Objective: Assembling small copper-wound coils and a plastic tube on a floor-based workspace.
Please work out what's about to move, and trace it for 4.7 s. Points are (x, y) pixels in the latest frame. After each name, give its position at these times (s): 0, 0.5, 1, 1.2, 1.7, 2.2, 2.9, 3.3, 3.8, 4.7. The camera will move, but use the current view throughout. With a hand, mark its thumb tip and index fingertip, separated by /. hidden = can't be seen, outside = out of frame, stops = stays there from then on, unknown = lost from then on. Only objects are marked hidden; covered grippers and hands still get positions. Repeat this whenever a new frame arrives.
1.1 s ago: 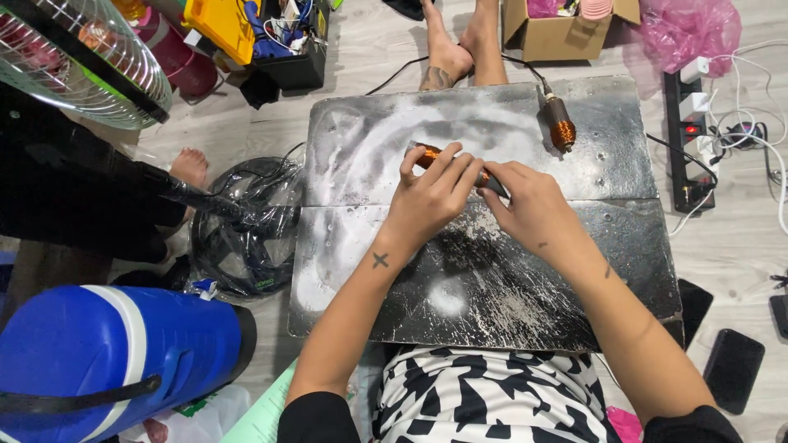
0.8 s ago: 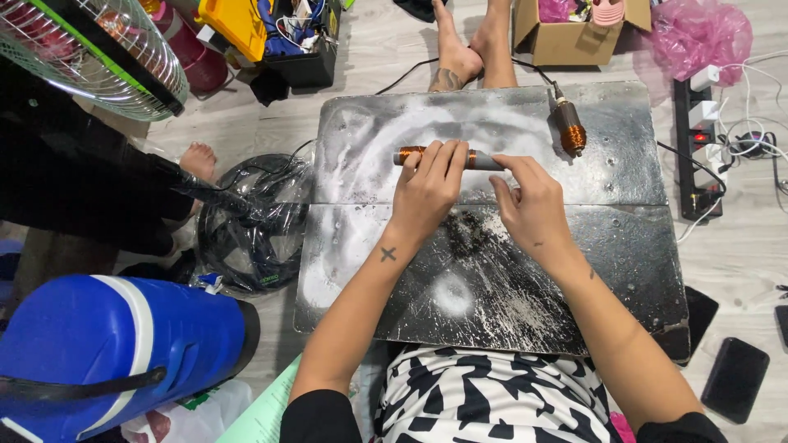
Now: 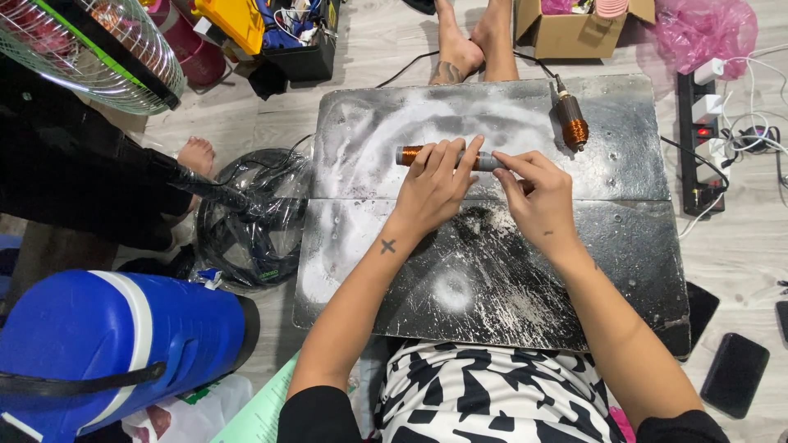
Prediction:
gray plastic tube wound with copper wire: (448, 158) (423, 148) (384, 136) (389, 137) (424, 149) (436, 153) (462, 171) (464, 174) (450, 157) (470, 182)
left hand: (477, 170)/(479, 133) (449, 148)/(444, 126) (416, 129)/(404, 109) (419, 135)/(412, 112) (460, 154)/(448, 126) (469, 162)/(460, 129) (469, 184)/(484, 152) (474, 183)/(481, 167) (461, 158)/(466, 138) (478, 195)/(485, 181)
right hand: (499, 166)/(494, 152) (553, 175)/(546, 159) (575, 196)/(564, 183) (567, 201)/(569, 173) (482, 167)/(486, 151) (474, 173)/(472, 172) (507, 165)/(504, 161) (501, 168)/(500, 167) (477, 178)/(476, 180) (513, 165)/(516, 164)

